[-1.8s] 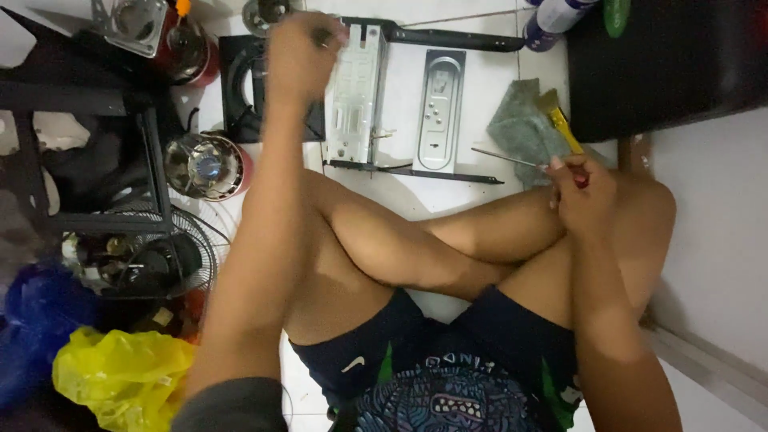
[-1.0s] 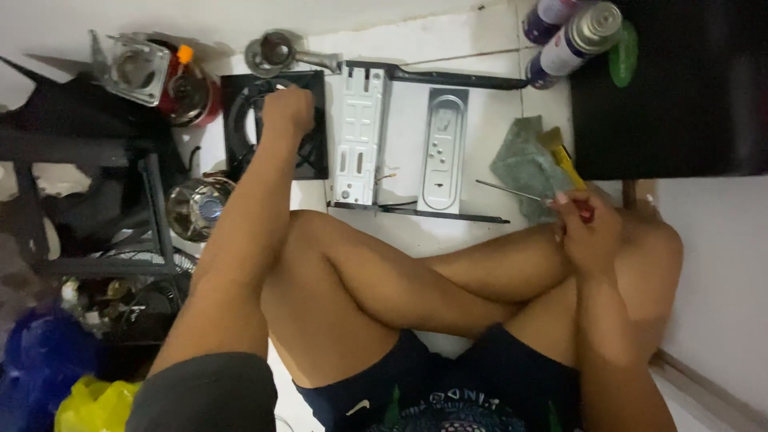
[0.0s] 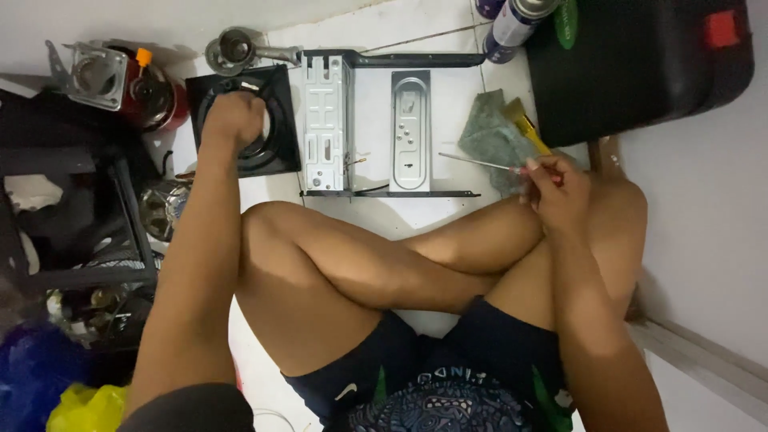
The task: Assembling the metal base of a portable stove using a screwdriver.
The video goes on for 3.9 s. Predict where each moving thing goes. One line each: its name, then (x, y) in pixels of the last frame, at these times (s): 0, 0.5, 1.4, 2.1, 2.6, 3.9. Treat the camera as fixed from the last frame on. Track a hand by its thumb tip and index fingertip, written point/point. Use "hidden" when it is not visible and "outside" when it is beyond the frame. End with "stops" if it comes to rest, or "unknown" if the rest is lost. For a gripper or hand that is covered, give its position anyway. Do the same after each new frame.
red-handled screwdriver: (514, 170) (472, 207) (474, 188) (506, 172) (501, 177) (499, 176)
small screw: hidden hidden (390, 142) (418, 178) (415, 181) (414, 170)
left hand: (256, 100)/(255, 113) (355, 137)/(365, 133) (381, 147)/(388, 138) (415, 182)/(419, 159) (411, 185)/(421, 169) (411, 172)/(414, 163)
right hand: (529, 161)/(530, 166) (483, 222)/(470, 192) (499, 192)/(496, 181) (557, 163)/(544, 162) (542, 168)/(532, 165) (532, 173)/(530, 178)

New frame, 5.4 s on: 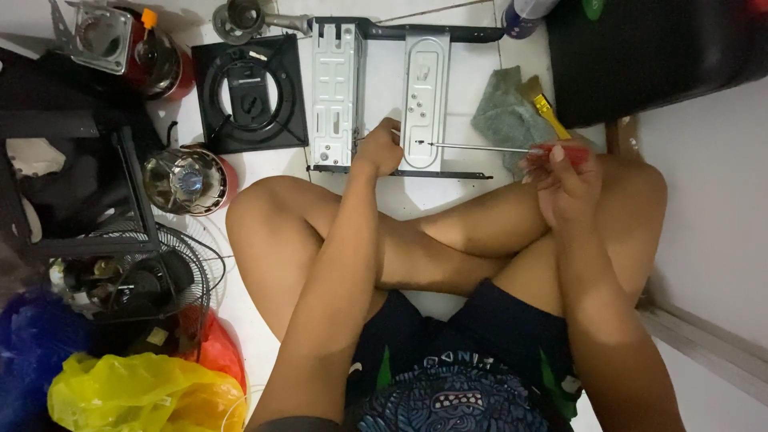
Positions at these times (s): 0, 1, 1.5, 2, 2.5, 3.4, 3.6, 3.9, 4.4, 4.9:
red-handled screwdriver: (516, 150) (517, 153) (489, 154) (473, 158) (462, 163) (461, 164) (461, 165) (452, 171) (431, 172) (425, 171)
left hand: (403, 145)/(399, 131) (433, 136)/(414, 126) (433, 139)/(413, 127) (424, 139)/(413, 125) (423, 140)/(413, 127) (429, 140)/(414, 127) (426, 141)/(415, 127) (422, 143)/(417, 127) (421, 145)/(415, 126) (428, 143)/(415, 129)
right hand: (558, 147)/(556, 152) (534, 144)/(536, 151) (471, 148)/(485, 152) (458, 155)/(471, 151) (449, 160)/(462, 157) (447, 162)/(459, 156) (447, 162)/(458, 159) (442, 175)/(445, 164) (418, 173)/(445, 167) (418, 172)/(434, 162)

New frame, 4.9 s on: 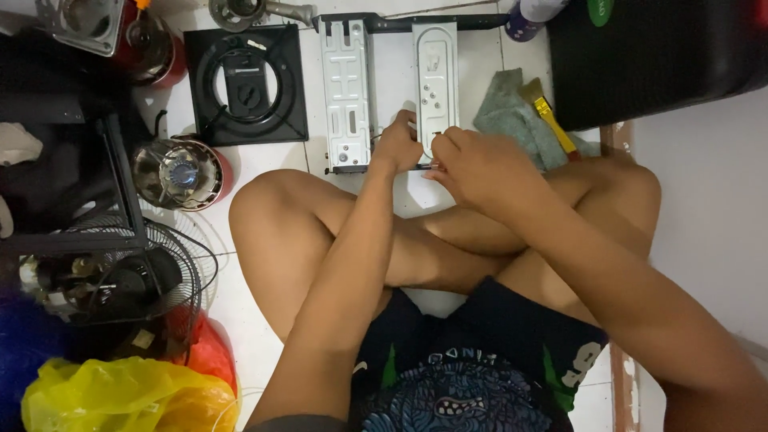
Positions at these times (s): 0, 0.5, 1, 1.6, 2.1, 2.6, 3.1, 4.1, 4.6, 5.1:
left hand: (429, 140)/(416, 125) (434, 141)/(417, 125) (425, 145)/(419, 125) (431, 149)/(418, 128) (433, 142)/(417, 127) (425, 144)/(418, 125) (431, 147)/(420, 128) (432, 146)/(421, 126) (417, 152)/(421, 126) (417, 152)/(421, 126)
right hand: (430, 167)/(446, 158) (428, 169)/(439, 154) (446, 197)/(445, 168) (435, 193)/(440, 167) (442, 166)/(449, 159) (432, 168)/(441, 155) (448, 176)/(449, 163) (442, 171)/(448, 162) (462, 166)/(457, 165) (447, 165)/(455, 159)

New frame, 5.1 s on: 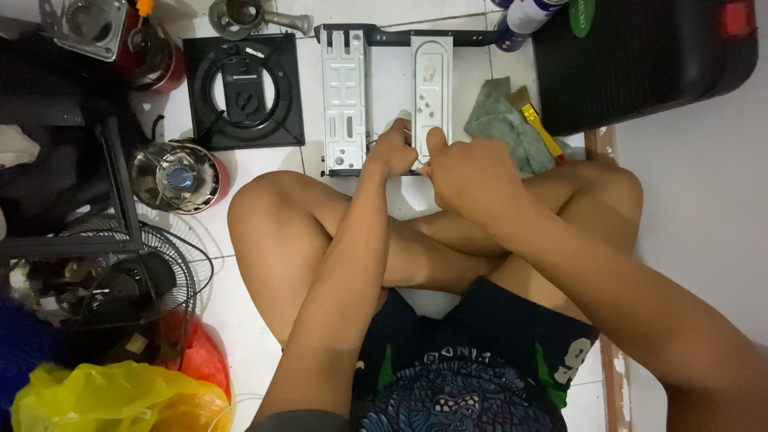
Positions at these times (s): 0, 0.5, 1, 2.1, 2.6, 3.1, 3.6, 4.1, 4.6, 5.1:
left hand: (406, 155)/(410, 130) (415, 156)/(411, 132) (411, 157)/(413, 133) (419, 157)/(414, 132) (419, 154)/(414, 132) (419, 154)/(413, 131) (417, 154)/(414, 131) (419, 136)/(415, 132) stops
right hand: (438, 166)/(446, 160) (435, 165)/(444, 176) (435, 178)/(439, 177) (446, 164)/(444, 170) (447, 173)/(452, 166) (435, 167)/(446, 163) (433, 164)/(446, 161) (427, 177)/(432, 162) (442, 179)/(439, 160) (438, 170)/(443, 158)

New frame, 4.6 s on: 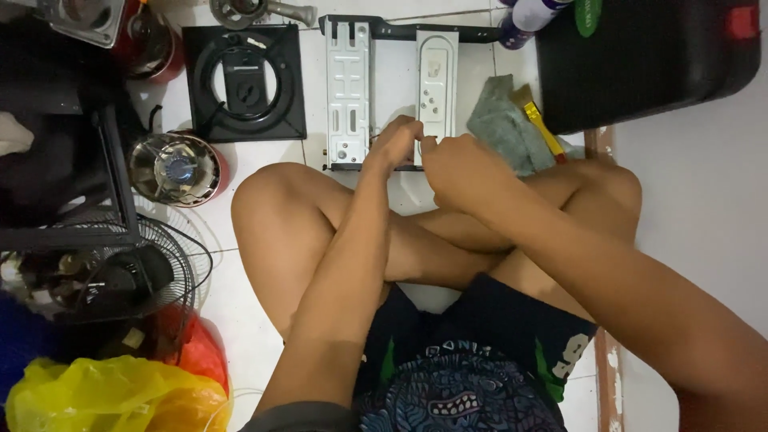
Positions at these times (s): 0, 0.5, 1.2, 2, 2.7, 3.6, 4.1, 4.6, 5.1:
red-handled screwdriver: hidden hidden hidden (554, 140) (549, 129) hidden hidden (539, 130) (539, 130)
metal stove base frame with black rails: (366, 94) (365, 96) (366, 94) (365, 99) (377, 91) (368, 91) (391, 71) (404, 32) (404, 52)
silver plate with oval embossing: (436, 98) (435, 100) (436, 99) (429, 103) (443, 99) (430, 105) (443, 105) (409, 104) (401, 123)
left hand: (421, 135)/(413, 125) (422, 135)/(412, 126) (419, 134)/(415, 127) (422, 142)/(406, 129) (434, 166)/(403, 177) (384, 167)/(339, 167) (363, 140)/(328, 126) (335, 57)/(315, 23) (334, 78)/(323, 39)
right hand: (445, 177)/(443, 158) (441, 168)/(446, 156) (429, 159)/(441, 149) (564, 152)/(560, 137) (558, 139)/(569, 129) (461, 50)/(448, 39) (488, 56)/(484, 43) (475, 114)/(483, 102) (458, 136)/(471, 128)

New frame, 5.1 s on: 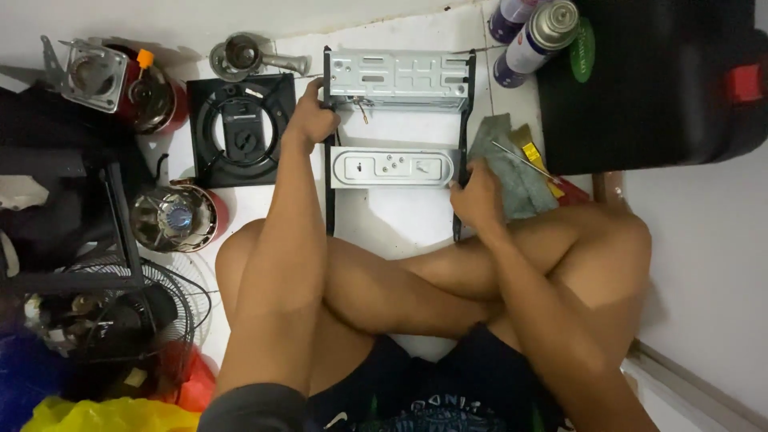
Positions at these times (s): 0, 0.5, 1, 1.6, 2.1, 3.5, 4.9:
silver plate with oval embossing: (395, 168) (394, 173) (389, 170) (389, 170) (389, 170) (389, 170) (381, 174)
left hand: (333, 122)/(323, 83) (316, 108)/(302, 87) (279, 133)/(270, 125) (269, 126)/(267, 127) (268, 126)/(269, 133) (427, 219)/(429, 216) (429, 187)/(430, 187)
right hand: (454, 181)/(470, 171) (450, 182)/(470, 168) (457, 188)/(471, 181) (445, 186)/(463, 176) (444, 186)/(460, 176) (439, 220)/(437, 215) (465, 191)/(464, 191)

